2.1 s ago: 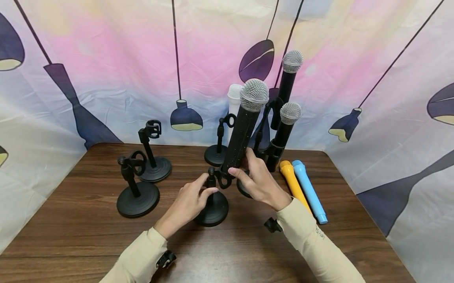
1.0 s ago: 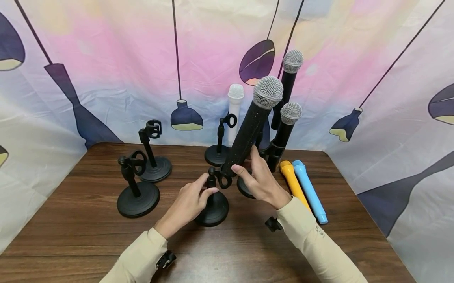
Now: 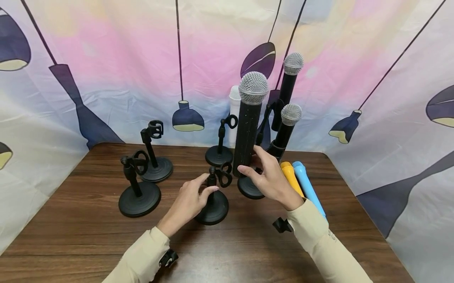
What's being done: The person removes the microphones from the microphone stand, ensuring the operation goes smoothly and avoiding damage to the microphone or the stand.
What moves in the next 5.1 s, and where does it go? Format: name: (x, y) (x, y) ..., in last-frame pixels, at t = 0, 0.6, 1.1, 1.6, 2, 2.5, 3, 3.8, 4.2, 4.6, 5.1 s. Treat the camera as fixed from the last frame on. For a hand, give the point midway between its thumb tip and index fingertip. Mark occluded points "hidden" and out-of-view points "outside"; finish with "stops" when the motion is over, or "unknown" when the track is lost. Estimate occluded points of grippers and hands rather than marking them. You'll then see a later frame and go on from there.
speckled black microphone with silver head: (248, 126) (264, 144) (285, 160) (301, 167) (314, 170) (323, 172) (327, 178) (321, 186) stops
black microphone stand with ring clip: (212, 192) (207, 183) (202, 174) (199, 167) (197, 164) (196, 161) (195, 157) (193, 153) stops
left hand: (211, 183) (205, 172) (200, 164) (195, 156) (194, 154) (193, 151) (192, 147) (189, 143) (189, 143) (189, 143) (189, 155)
right hand: (234, 157) (255, 174) (276, 187) (293, 194) (306, 196) (319, 193) (329, 196) (326, 198) stops

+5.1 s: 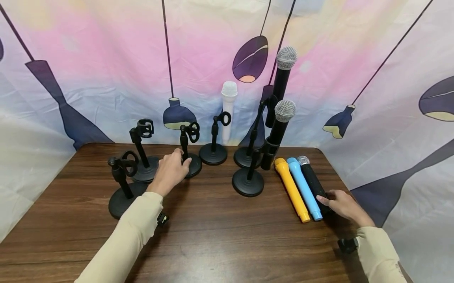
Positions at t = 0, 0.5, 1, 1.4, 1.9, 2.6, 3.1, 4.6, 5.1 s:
white microphone: (228, 111) (228, 111) (228, 111) (228, 111) (228, 111) (232, 116) (235, 123) (231, 142) (230, 147)
black microphone stand with ring clip: (214, 140) (214, 140) (214, 140) (214, 140) (215, 139) (218, 145) (220, 152) (215, 174) (213, 181)
left hand: (181, 155) (196, 165) (208, 152) (210, 143) (210, 131) (214, 132) (216, 139) (212, 163) (210, 172)
right hand: (318, 195) (321, 188) (300, 186) (275, 192) (258, 194) (249, 192) (245, 186) (230, 151) (221, 149)

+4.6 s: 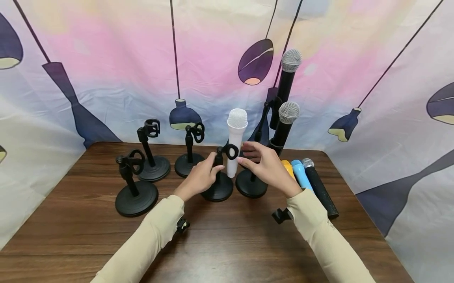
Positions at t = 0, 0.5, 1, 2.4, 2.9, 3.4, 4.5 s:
white microphone: (235, 142) (234, 148) (232, 152) (229, 157) (229, 156) (230, 155) (230, 151)
black microphone stand with ring clip: (219, 174) (217, 181) (215, 187) (212, 190) stops
left hand: (216, 163) (214, 172) (211, 179) (214, 166) stops
right hand: (234, 152) (225, 149) (223, 150) (223, 157) (223, 156) (224, 155) (224, 151)

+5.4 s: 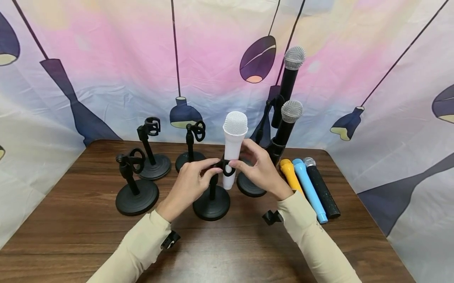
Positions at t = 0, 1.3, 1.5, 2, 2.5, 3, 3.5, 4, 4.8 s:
white microphone: (232, 149) (233, 143) (233, 141) (232, 139) (233, 139) (233, 136) (234, 133) (234, 132) (235, 123)

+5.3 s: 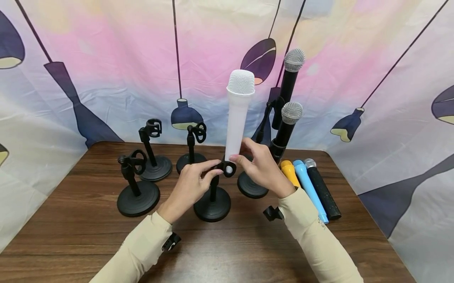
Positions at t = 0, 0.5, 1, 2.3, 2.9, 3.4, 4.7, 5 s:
white microphone: (237, 119) (249, 109) (272, 124) (305, 168) (296, 180) (291, 188) (287, 193) (293, 197)
black microphone stand with ring clip: (214, 192) (213, 192) (214, 189) (192, 183) (184, 180) (180, 179) stops
left hand: (216, 166) (216, 168) (215, 179) (188, 174) (181, 169) (176, 167) (172, 169) (168, 165)
right hand: (226, 152) (233, 143) (252, 154) (288, 186) (286, 193) (283, 201) (280, 206) (285, 195)

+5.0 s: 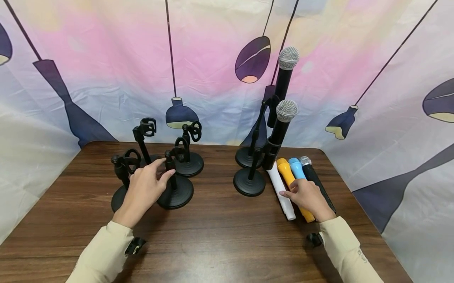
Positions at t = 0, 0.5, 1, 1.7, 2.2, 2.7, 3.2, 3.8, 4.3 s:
black microphone with silver head: (278, 134) (278, 134) (278, 134) (278, 134) (272, 135) (264, 141) (257, 146) (247, 151) (240, 154)
black microphone stand with cradle clip: (253, 169) (253, 169) (253, 169) (254, 170) (249, 172) (242, 178) (235, 185) (226, 191) (220, 194)
left hand: (162, 164) (182, 192) (238, 168) (259, 149) (254, 153) (247, 159) (239, 166) (229, 173) (222, 175)
right hand: (280, 193) (279, 172) (275, 164) (271, 154) (266, 148) (255, 150) (248, 155) (239, 161) (232, 164)

